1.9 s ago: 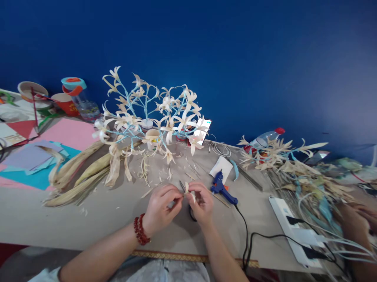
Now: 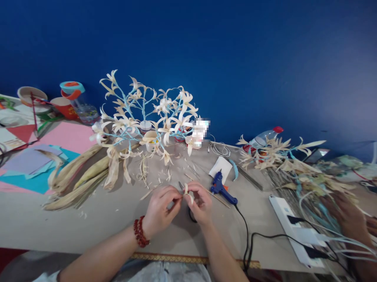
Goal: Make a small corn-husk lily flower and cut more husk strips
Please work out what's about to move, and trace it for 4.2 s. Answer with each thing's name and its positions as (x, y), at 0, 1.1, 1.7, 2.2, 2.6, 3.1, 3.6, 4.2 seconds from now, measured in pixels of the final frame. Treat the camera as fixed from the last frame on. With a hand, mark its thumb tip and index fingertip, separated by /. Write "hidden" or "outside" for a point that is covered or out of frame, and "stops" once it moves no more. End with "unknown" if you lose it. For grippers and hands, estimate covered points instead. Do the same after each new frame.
blue hot glue gun: (219, 186) (222, 187) (238, 181) (227, 213) (216, 220) (215, 221) (216, 222) (217, 224)
left hand: (180, 199)/(182, 202) (182, 196)/(182, 198) (181, 194)/(180, 192) (184, 193)/(182, 196) stops
right hand: (187, 195)/(185, 193) (223, 198)/(224, 184) (237, 186)/(231, 180) (217, 215)/(213, 209) (204, 222)/(204, 217) (202, 221)/(204, 219) (202, 220)/(204, 221) (202, 222)/(205, 222)

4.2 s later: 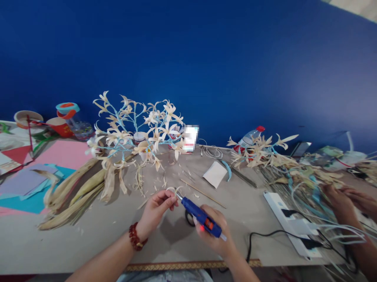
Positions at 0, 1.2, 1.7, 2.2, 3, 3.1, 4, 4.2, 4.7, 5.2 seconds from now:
small corn-husk lily flower: (175, 191) (171, 187) (163, 182) (163, 182) (168, 188) (169, 188) (173, 194) (174, 195) (177, 197) (178, 197)
blue hot glue gun: (201, 217) (220, 190) (216, 194) stops
small corn-husk petal: hidden hidden hidden hidden (174, 191) (174, 191) (178, 200) (184, 202) stops
left hand: (176, 198)/(175, 201) (172, 194)/(171, 195) (164, 189)/(164, 189) (165, 189)/(166, 189) (170, 194)/(169, 195) (170, 195)/(170, 196) (174, 200)/(173, 201) (177, 202)/(176, 205) (178, 202)/(178, 206) (179, 203)/(178, 206)
right hand: (196, 222)/(199, 223) (220, 198)/(221, 192) (218, 195)/(217, 189) unknown

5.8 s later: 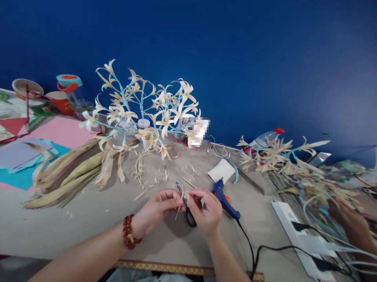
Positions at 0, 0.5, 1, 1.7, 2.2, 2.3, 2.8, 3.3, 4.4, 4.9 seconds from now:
small corn-husk lily flower: (181, 194) (182, 193) (181, 198) (185, 209) (185, 208) (185, 208) (185, 208) (185, 208) (174, 182) (171, 178)
small corn-husk petal: (186, 197) (188, 200) (182, 205) (188, 218) (188, 217) (188, 217) (188, 217) (188, 217) hidden hidden
left hand: (183, 200)/(181, 205) (183, 200)/(181, 205) (182, 202)/(182, 205) (184, 207)/(189, 214) (185, 208)/(189, 214) (185, 207)/(189, 214) (185, 208)/(189, 214) (185, 208)/(189, 214) (179, 192)/(176, 195) (174, 184)/(173, 187)
right hand: (189, 196)/(188, 195) (193, 196)/(194, 194) (188, 207)/(187, 200) (188, 210)/(187, 207) (189, 211)/(188, 207) (188, 211)/(188, 207) (188, 211)/(188, 207) (187, 210)/(188, 206) (207, 183)/(203, 186) (231, 182)/(226, 197)

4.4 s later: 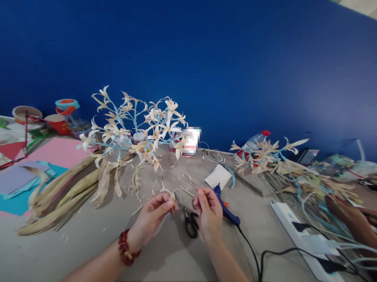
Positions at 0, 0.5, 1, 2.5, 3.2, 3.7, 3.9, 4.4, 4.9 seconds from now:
blue hot glue gun: (223, 204) (223, 204) (223, 204) (223, 204) (223, 204) (223, 204) (217, 202) (219, 202) (251, 192)
left hand: (174, 202)/(171, 205) (169, 194)/(169, 198) (167, 193)/(167, 198) (169, 204)/(172, 207) (169, 204)/(168, 207) (169, 203)/(168, 208) (168, 202)/(167, 202) (167, 198)/(167, 200) (169, 198)/(168, 200)
right hand: (200, 190)/(198, 193) (222, 187)/(220, 202) (251, 203)/(248, 199) (201, 230)/(195, 223) (174, 211)/(171, 210) (174, 209)/(174, 208) (213, 199)/(210, 196) (223, 210)/(221, 199) (243, 193)/(238, 195)

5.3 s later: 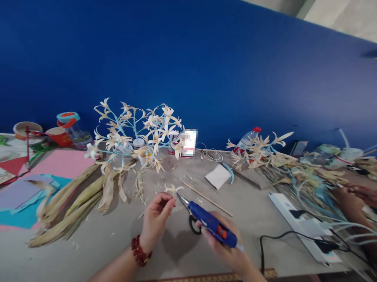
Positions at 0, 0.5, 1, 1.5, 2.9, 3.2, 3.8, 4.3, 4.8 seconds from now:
small corn-husk lily flower: (173, 190) (174, 191) (175, 192) (175, 192) (175, 191) (175, 191) (173, 190) (164, 183) (166, 184)
blue hot glue gun: (211, 222) (203, 222) (202, 221) (201, 221) (200, 223) (201, 219) (208, 205) (231, 191) (222, 197)
left hand: (174, 199)/(173, 201) (175, 200)/(175, 203) (175, 200)/(175, 204) (175, 200)/(175, 204) (175, 199)/(175, 202) (175, 199)/(175, 203) (174, 200)/(174, 202) (167, 193)/(165, 193) (169, 194)/(168, 196)
right hand: (205, 230)/(202, 221) (199, 231)/(197, 218) (199, 228)/(198, 218) (199, 227)/(199, 220) (198, 228)/(199, 224) (199, 225)/(199, 221) (205, 211)/(206, 205) (230, 199)/(231, 192) (219, 187)/(220, 189)

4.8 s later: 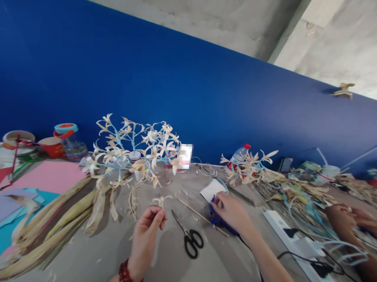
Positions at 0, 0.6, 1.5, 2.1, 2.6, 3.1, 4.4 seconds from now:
small corn-husk lily flower: (161, 201) (168, 206) (166, 204) (171, 211) (171, 213) (171, 214) (177, 220)
small corn-husk petal: hidden (167, 183) (186, 206) (179, 215) (177, 215) (177, 215) (181, 229)
left hand: (164, 211)/(163, 214) (169, 214)/(169, 221) (167, 212)/(167, 217) (174, 217)/(172, 222) (174, 218)/(172, 225) (174, 218)/(172, 225) (172, 225)/(176, 226)
right hand: (214, 203)/(215, 205) (169, 185)/(169, 186) (186, 208)/(187, 207) (180, 214)/(177, 213) (179, 214)/(177, 214) (179, 213)/(177, 213) (179, 223)/(179, 213)

